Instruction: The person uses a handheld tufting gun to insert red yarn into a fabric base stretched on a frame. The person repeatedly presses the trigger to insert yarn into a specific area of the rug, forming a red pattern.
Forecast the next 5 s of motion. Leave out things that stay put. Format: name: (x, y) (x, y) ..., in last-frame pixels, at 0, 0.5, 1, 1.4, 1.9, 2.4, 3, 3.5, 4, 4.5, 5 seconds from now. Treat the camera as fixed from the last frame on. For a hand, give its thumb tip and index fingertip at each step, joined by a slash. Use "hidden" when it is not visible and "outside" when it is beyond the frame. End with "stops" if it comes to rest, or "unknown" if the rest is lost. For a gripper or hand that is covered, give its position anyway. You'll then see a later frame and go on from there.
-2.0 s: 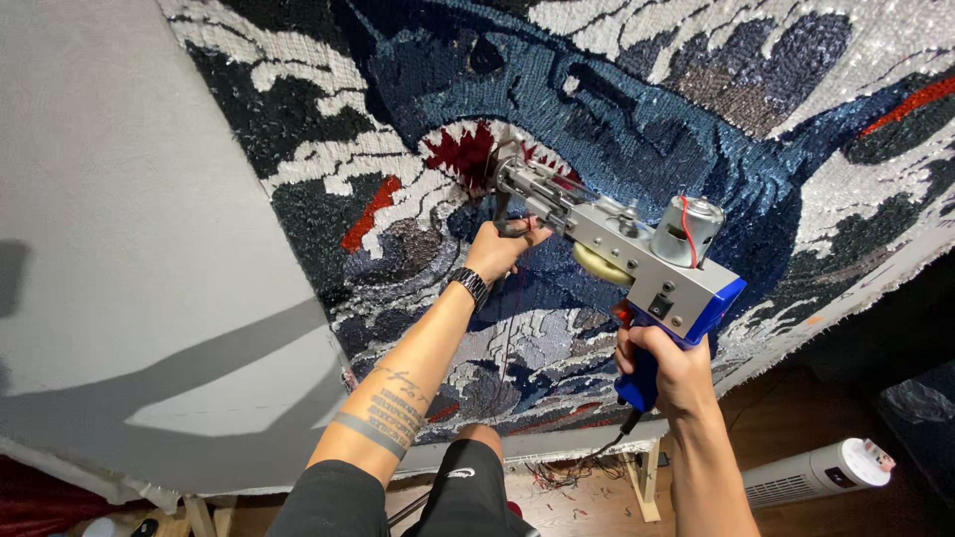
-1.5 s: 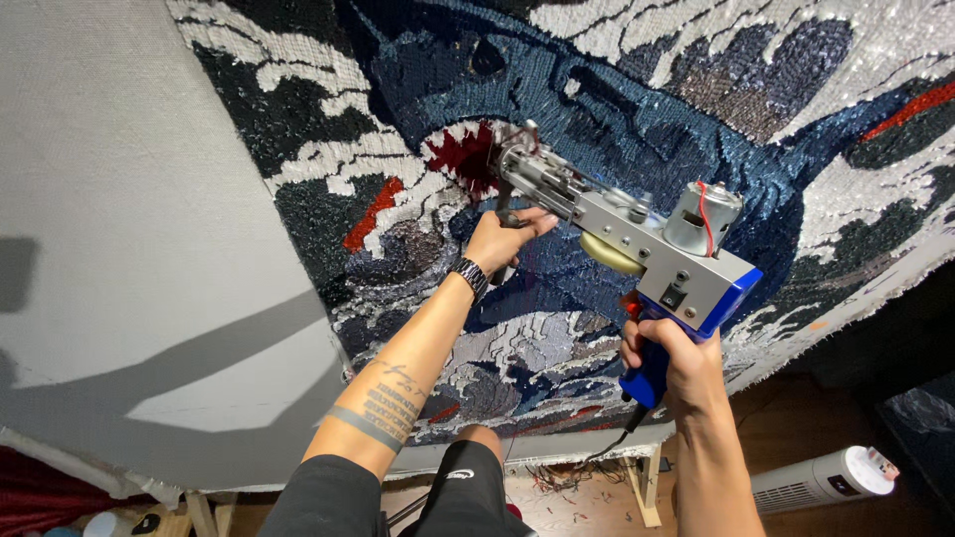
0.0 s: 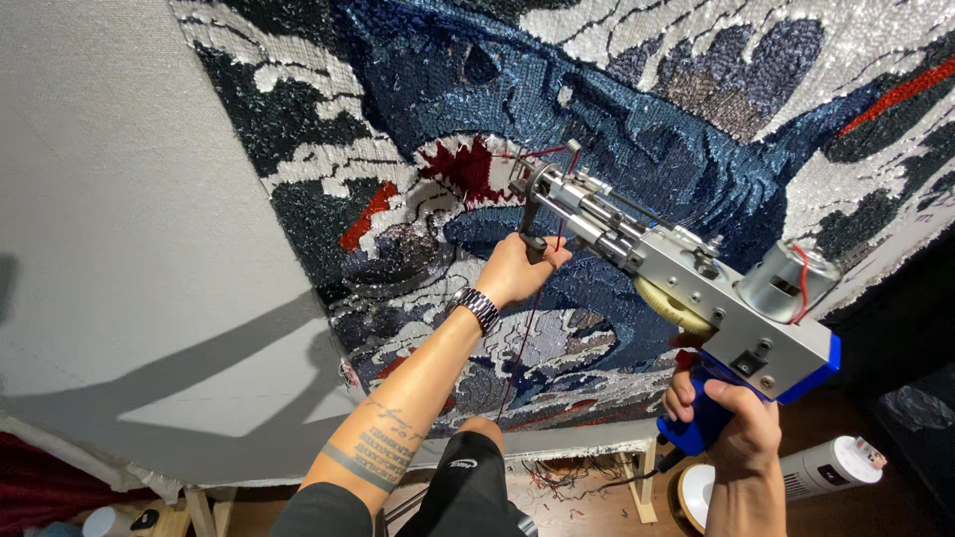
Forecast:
silver and blue tufting gun: (692, 288) (674, 290) (648, 282) (634, 269) (614, 256) (622, 250) (630, 244) (659, 265) (689, 286) (646, 284) (631, 273)
left hand: (566, 253)/(565, 250) (571, 265)/(567, 253) (549, 258)/(550, 263) (542, 249)/(537, 247) (530, 232)/(523, 228) (526, 224)/(523, 225) (533, 210)/(530, 211) (545, 230)/(548, 250) (565, 240)/(565, 256) (550, 263)/(545, 279) (544, 254)/(537, 255)
right hand: (712, 387)/(687, 348) (695, 382)/(682, 339) (664, 366)/(655, 345) (635, 342)/(633, 330) (602, 320)/(598, 314) (612, 315)/(609, 309) (619, 311)/(617, 311) (658, 341)/(633, 320) (691, 374)/(696, 351) (649, 366)/(646, 356) (627, 344)/(630, 349)

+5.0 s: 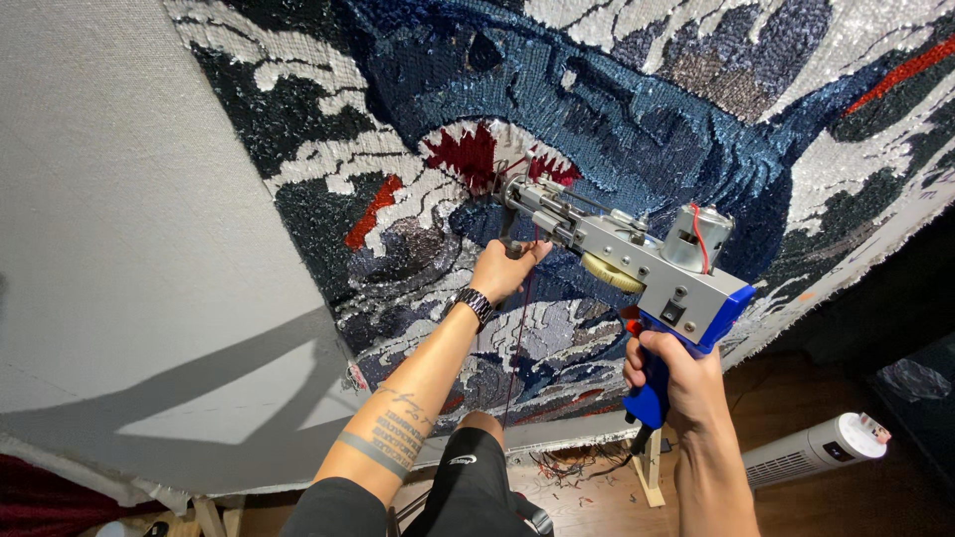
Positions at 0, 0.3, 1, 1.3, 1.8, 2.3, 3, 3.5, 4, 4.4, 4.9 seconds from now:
silver and blue tufting gun: (639, 264) (620, 249) (624, 240) (629, 233) (640, 228) (684, 252) (659, 279) (649, 270) (622, 247) (617, 244) (625, 230)
left hand: (549, 248)/(541, 249) (535, 235)/(525, 236) (538, 223)/(525, 217) (541, 209)/(530, 207) (536, 207)/(533, 201) (565, 218)/(566, 219) (563, 254)/(554, 257) (558, 252)/(550, 258) (538, 235)/(533, 244) (539, 231)/(531, 231) (543, 219)/(535, 215)
right hand: (639, 335)/(642, 341) (614, 317)/(610, 313) (621, 311)/(612, 299) (625, 306)/(618, 296) (636, 302)/(637, 291) (691, 336)/(683, 335) (672, 362)/(672, 341) (660, 349)/(669, 343) (627, 319)/(629, 309) (618, 313)/(609, 304) (628, 308)/(622, 289)

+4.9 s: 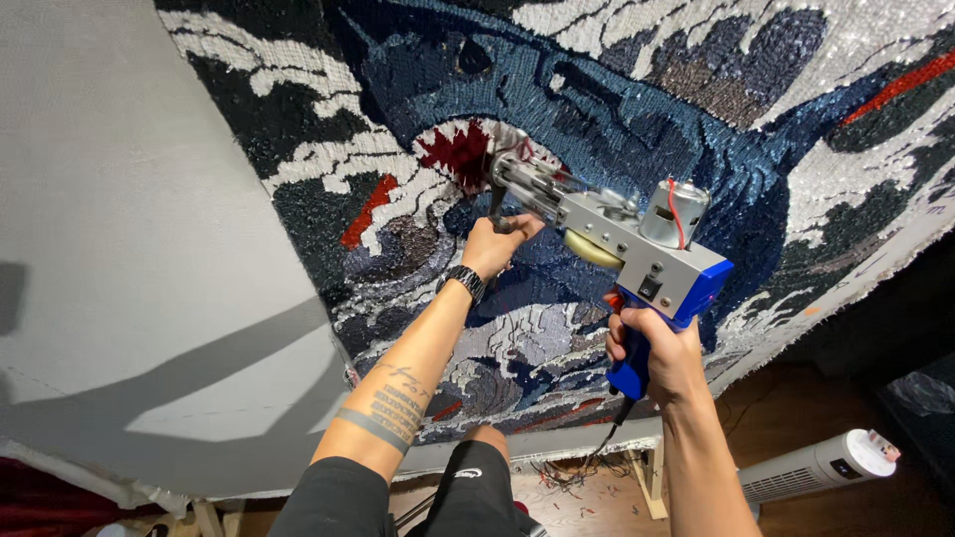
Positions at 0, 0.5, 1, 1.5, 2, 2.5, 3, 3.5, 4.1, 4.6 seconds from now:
silver and blue tufting gun: (619, 240) (630, 237) (640, 229) (659, 244) (703, 270) (681, 290) (657, 289) (648, 279) (624, 257) (629, 247)
left hand: (540, 228)/(532, 223) (540, 216)/(530, 219) (541, 212)/(529, 234) (548, 215)/(544, 221) (570, 215)/(568, 222) (560, 253)/(560, 259) (548, 267)/(559, 266) (543, 262)/(554, 258) (541, 239)/(535, 238) (545, 230)/(534, 221)
right hand: (618, 318)/(612, 299) (628, 309)/(624, 290) (638, 307)/(641, 289) (663, 325)/(653, 312) (707, 365)/(686, 331) (692, 383)/(656, 347) (670, 376)/(663, 354) (660, 362)/(651, 345) (622, 338)/(609, 317) (627, 331)/(610, 310)

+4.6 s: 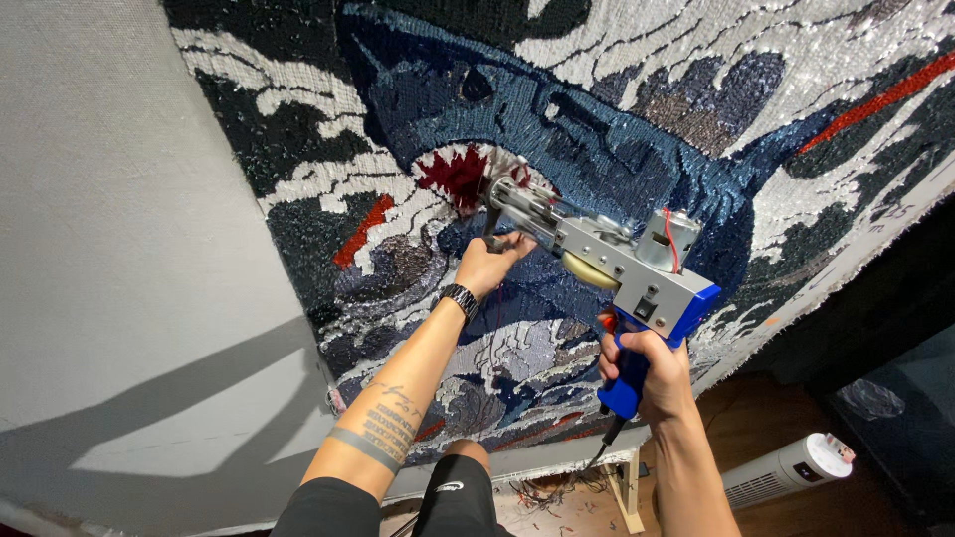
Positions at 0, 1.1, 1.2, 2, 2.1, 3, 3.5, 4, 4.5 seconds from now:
silver and blue tufting gun: (615, 261) (637, 248) (640, 252) (671, 295) (659, 296) (628, 282) (610, 269) (621, 262) (628, 250)
left hand: (532, 245)/(520, 237) (528, 221)/(518, 228) (532, 221)/(513, 232) (552, 260)/(555, 269) (544, 270)/(553, 272) (539, 269)/(530, 270) (532, 256)/(524, 250) (539, 245)/(528, 237) (546, 230)/(537, 220)
right hand: (619, 340)/(602, 320) (648, 329)/(631, 319) (652, 333)/(633, 328) (691, 383)/(655, 345) (681, 383)/(649, 350) (645, 363)/(633, 336) (620, 342)/(602, 325) (633, 340)/(610, 318) (638, 323)/(618, 304)

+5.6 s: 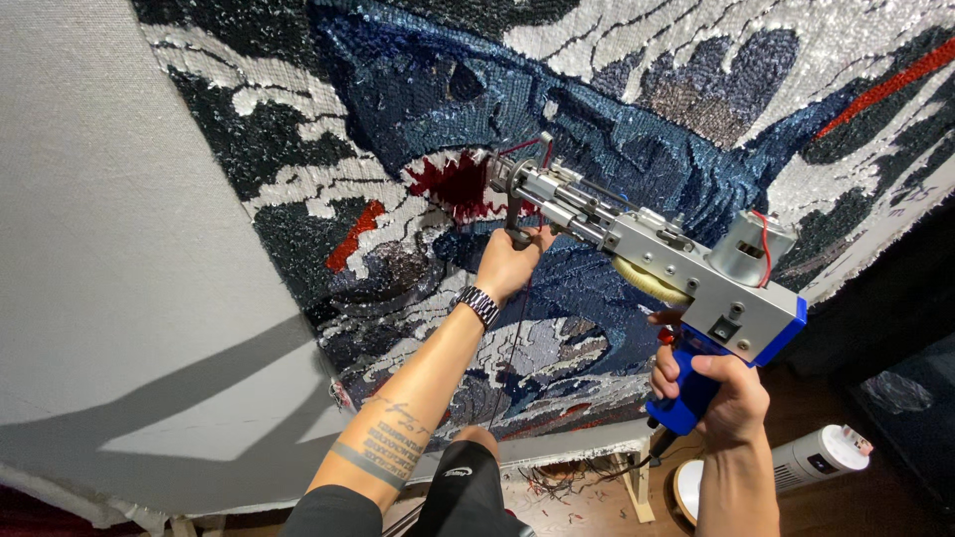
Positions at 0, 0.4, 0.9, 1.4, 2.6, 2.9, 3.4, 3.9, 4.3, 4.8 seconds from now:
silver and blue tufting gun: (679, 272) (715, 297) (655, 300) (646, 285) (630, 248) (638, 239) (644, 230) (672, 259) (727, 287) (663, 301)
left hand: (544, 237)/(554, 247) (572, 240)/(577, 259) (550, 281)/(556, 280) (552, 272)/(546, 280) (543, 236)/(531, 227) (550, 225)/(540, 213) (542, 220)/(537, 204) (551, 228)/(550, 225) (583, 226)/(581, 225) (560, 279)/(557, 281)
right hand: (699, 364)/(672, 315) (740, 401)/(711, 355) (681, 390)/(644, 354) (663, 370)/(651, 347) (639, 331)/(613, 308) (644, 323)/(627, 296) (650, 311)/(631, 280) (696, 353)/(661, 331) (748, 398)/(695, 338) (687, 393)/(671, 356)

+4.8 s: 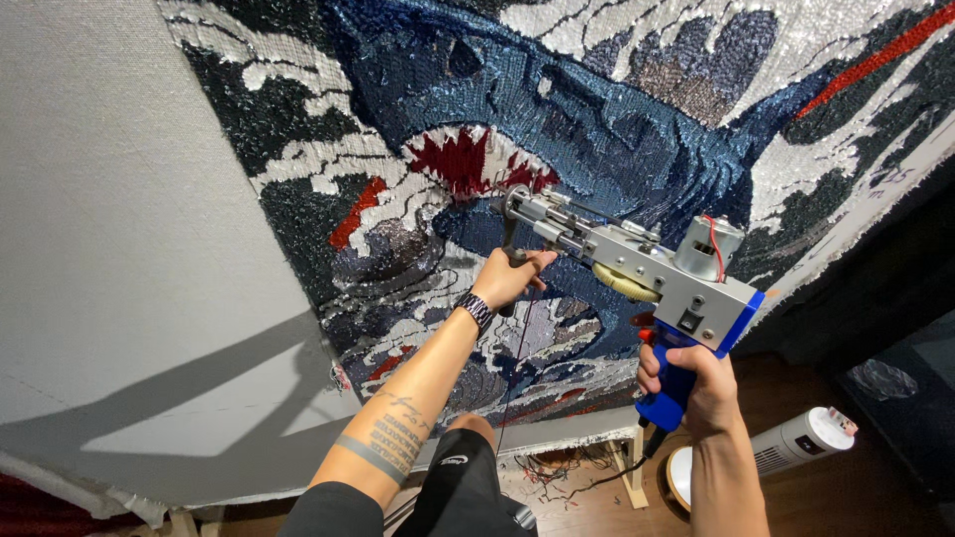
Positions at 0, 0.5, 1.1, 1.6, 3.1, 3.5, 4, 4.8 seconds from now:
silver and blue tufting gun: (651, 273) (636, 265) (624, 251) (605, 240) (623, 262) (599, 252) (601, 251) (616, 236)
left hand: (553, 256)/(550, 260) (544, 261)/(540, 262) (535, 255)/(532, 251) (527, 232)/(515, 229) (530, 251)/(527, 252) (527, 236)/(518, 236) (520, 232)/(510, 228) (529, 221)/(518, 216)
right hand: (673, 355)/(658, 323) (654, 344)/(645, 337) (637, 327)/(628, 301) (607, 302)/(594, 289) (623, 321)/(625, 332) (593, 305)/(600, 323) (597, 299)/(600, 312) (611, 286)/(608, 288)

